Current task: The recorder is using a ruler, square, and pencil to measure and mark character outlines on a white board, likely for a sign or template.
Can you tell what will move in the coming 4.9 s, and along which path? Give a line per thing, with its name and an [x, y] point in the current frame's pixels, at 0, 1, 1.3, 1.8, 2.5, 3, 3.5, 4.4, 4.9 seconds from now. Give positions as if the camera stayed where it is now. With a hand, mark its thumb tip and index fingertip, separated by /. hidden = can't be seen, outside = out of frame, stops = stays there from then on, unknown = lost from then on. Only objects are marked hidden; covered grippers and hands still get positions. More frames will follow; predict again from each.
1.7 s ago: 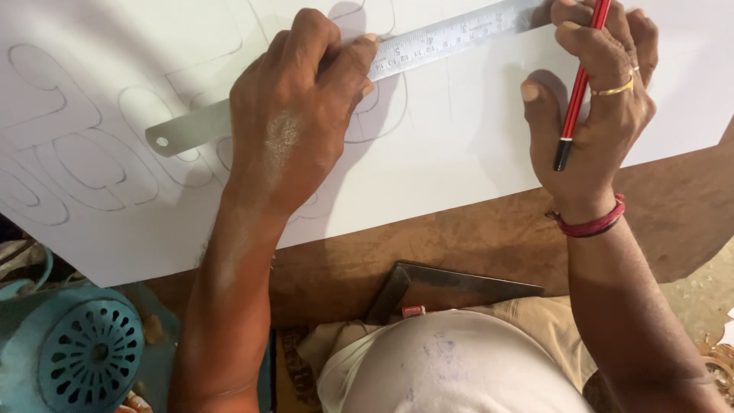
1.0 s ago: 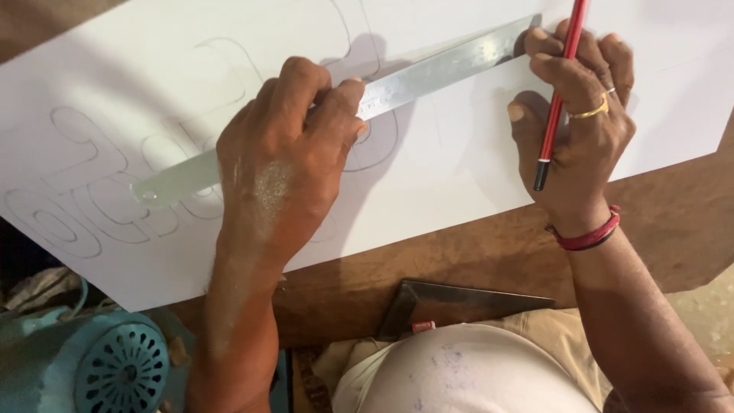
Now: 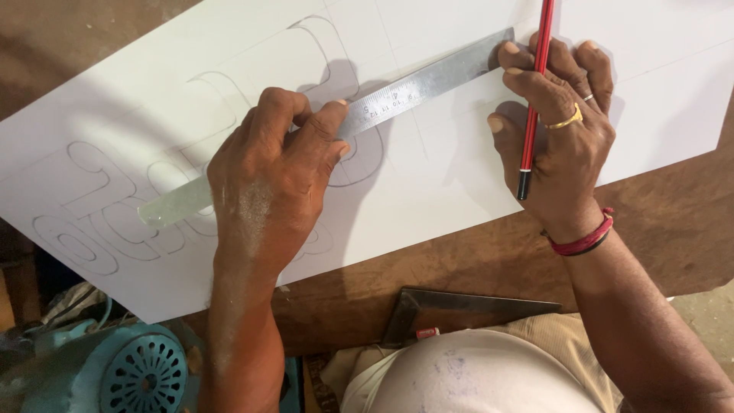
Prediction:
steel ruler: [333, 128] [316, 106] [316, 98] [321, 81] [323, 82] [323, 87] [324, 95] [336, 128] [340, 129]
red pencil: [537, 92] [542, 90] [539, 94] [536, 100] [535, 98] [537, 96] [535, 96] [558, 92] [537, 97]
left hand: [351, 149]/[345, 108] [330, 134]/[309, 84] [332, 125]/[309, 75] [334, 110]/[306, 65] [336, 111]/[306, 69] [336, 116]/[306, 68] [338, 120]/[314, 77] [348, 149]/[331, 114] [349, 146]/[342, 113]
right hand: [492, 105]/[506, 80] [487, 117]/[522, 73] [488, 118]/[518, 76] [490, 122]/[517, 82] [487, 120]/[516, 79] [488, 120]/[516, 78] [486, 119]/[513, 80] [488, 131]/[535, 76] [477, 128]/[508, 87]

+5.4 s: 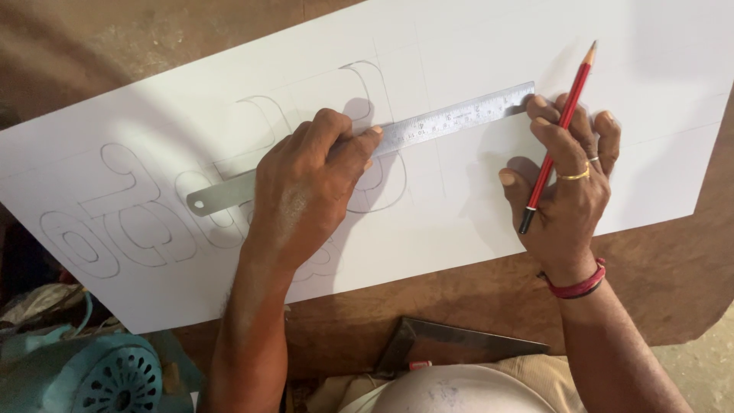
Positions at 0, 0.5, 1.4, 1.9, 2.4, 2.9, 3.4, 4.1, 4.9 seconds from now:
steel ruler: [364, 147] [363, 146] [367, 146] [366, 145] [420, 136] [386, 227] [476, 139] [484, 121] [487, 111]
red pencil: [559, 137] [610, 158] [586, 164] [630, 178] [594, 205] [592, 200] [591, 204] [581, 203] [588, 218]
left hand: [367, 156]/[374, 135] [364, 155]/[372, 132] [372, 161]/[381, 132] [370, 161]/[378, 135] [416, 157]/[420, 122] [386, 244]/[387, 216] [478, 143]/[478, 100] [493, 205]/[482, 112] [509, 194]/[482, 106]
right hand: [498, 162]/[535, 123] [582, 196]/[591, 141] [553, 171]/[572, 139] [609, 177]/[616, 147] [544, 214]/[576, 187] [536, 213]/[569, 185] [530, 226]/[571, 187] [508, 230]/[565, 185] [525, 233]/[575, 196]

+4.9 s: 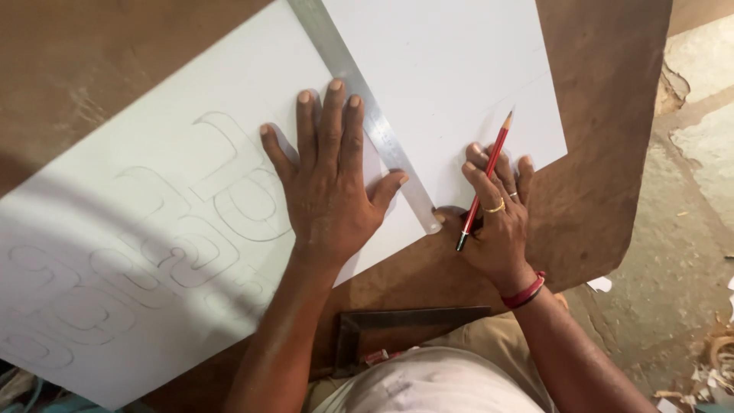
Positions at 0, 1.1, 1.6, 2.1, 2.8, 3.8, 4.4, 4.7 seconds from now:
steel ruler: [361, 101] [355, 86] [359, 86] [352, 87] [369, 106] [366, 99] [362, 115] [358, 167]
red pencil: [485, 180] [486, 183] [485, 180] [520, 147] [507, 208] [394, 81] [546, 224] [515, 167]
left hand: [408, 175]/[353, 98] [410, 176]/[357, 102] [408, 175]/[356, 101] [404, 180]/[352, 108] [414, 175]/[356, 104] [406, 171]/[356, 101] [408, 188]/[354, 119] [407, 224]/[353, 168]
right hand: [436, 207]/[468, 163] [439, 209]/[468, 167] [440, 206]/[468, 166] [533, 156]/[512, 128] [500, 214]/[503, 197] [383, 102]/[375, 69] [520, 244]/[516, 221] [475, 190]/[491, 162]

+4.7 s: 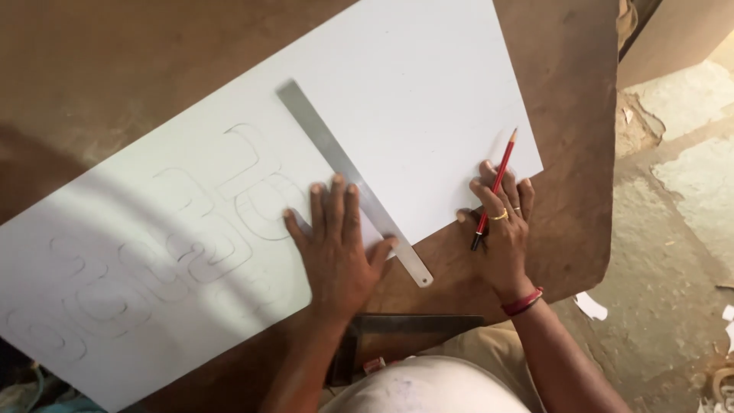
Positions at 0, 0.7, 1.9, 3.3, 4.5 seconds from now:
steel ruler: [356, 186] [336, 179] [328, 277] [323, 312] [323, 312]
red pencil: [494, 189] [488, 182] [486, 182] [396, 216] [405, 213]
left hand: [399, 239]/[351, 187] [379, 222]/[320, 173] [326, 290]/[343, 262] [228, 390]/[219, 391] outside/[214, 404]
right hand: [460, 210]/[473, 185] [438, 218]/[468, 173] [451, 206]/[467, 174] [381, 255]/[378, 219] [384, 250]/[386, 216]

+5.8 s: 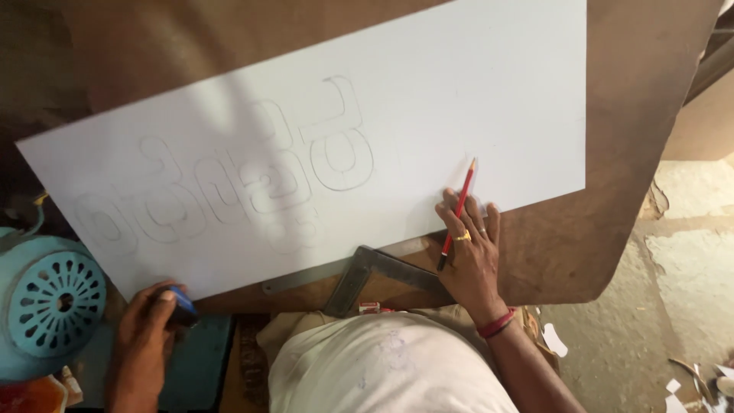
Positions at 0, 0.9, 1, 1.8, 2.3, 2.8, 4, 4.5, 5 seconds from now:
red pencil: [458, 213] [456, 229] [463, 225] [450, 263] [497, 217] [616, 35] [585, 73] [587, 78] [618, 125]
blue and black tape measure: [178, 305] [400, 248] [407, 244] [414, 284] [391, 219] [363, 141] [362, 125] [360, 128] [353, 144]
left hand: [166, 293]/[177, 288] [400, 276]/[396, 214] [400, 283]/[399, 227] [402, 294]/[413, 277] [349, 258]/[365, 241] [351, 153]/[365, 124] [350, 141]/[360, 106] [351, 143]/[359, 108] [356, 147]/[364, 108]
right hand: [427, 240]/[440, 207] [422, 259]/[428, 238] [433, 257]/[435, 242] [428, 285]/[424, 268] [481, 246]/[480, 233] [585, 60]/[592, 43] [567, 69]/[570, 62] [572, 79]/[570, 72] [578, 140]/[593, 126]

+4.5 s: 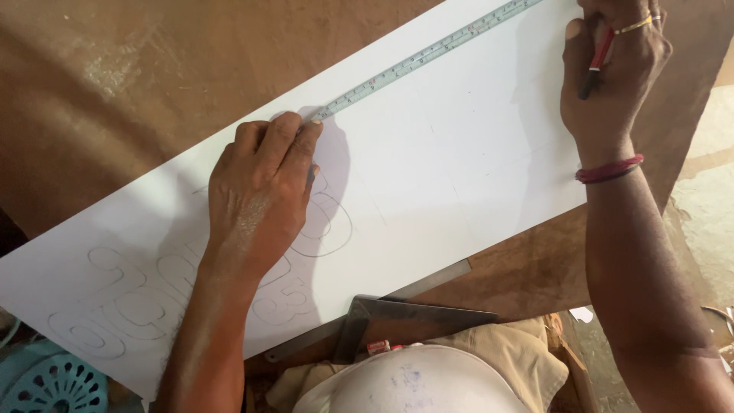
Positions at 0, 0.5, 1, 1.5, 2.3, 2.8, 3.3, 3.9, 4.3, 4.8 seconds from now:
red pencil: [608, 32] [655, 93] [581, 219] [602, 186] [596, 160] [588, 155] [596, 163] [556, 222] [524, 231] [510, 219]
blue and black tape measure: [307, 174] [313, 175] [341, 215] [362, 246] [360, 253] [362, 253] [362, 247] stops
left hand: [316, 166]/[316, 124] [323, 170]/[322, 123] [354, 219]/[360, 176] [376, 251]/[381, 211] [374, 253]/[378, 215] [373, 251]/[375, 215] [372, 248]/[373, 209] stops
right hand: [586, 36]/[583, 28] [600, 117]/[619, 98] [532, 229]/[555, 209] [544, 202]/[571, 180] [538, 172]/[581, 146] [534, 172]/[575, 144] [540, 175]/[579, 147] [531, 214]/[545, 206] [502, 216]/[501, 206] [483, 201]/[492, 196]

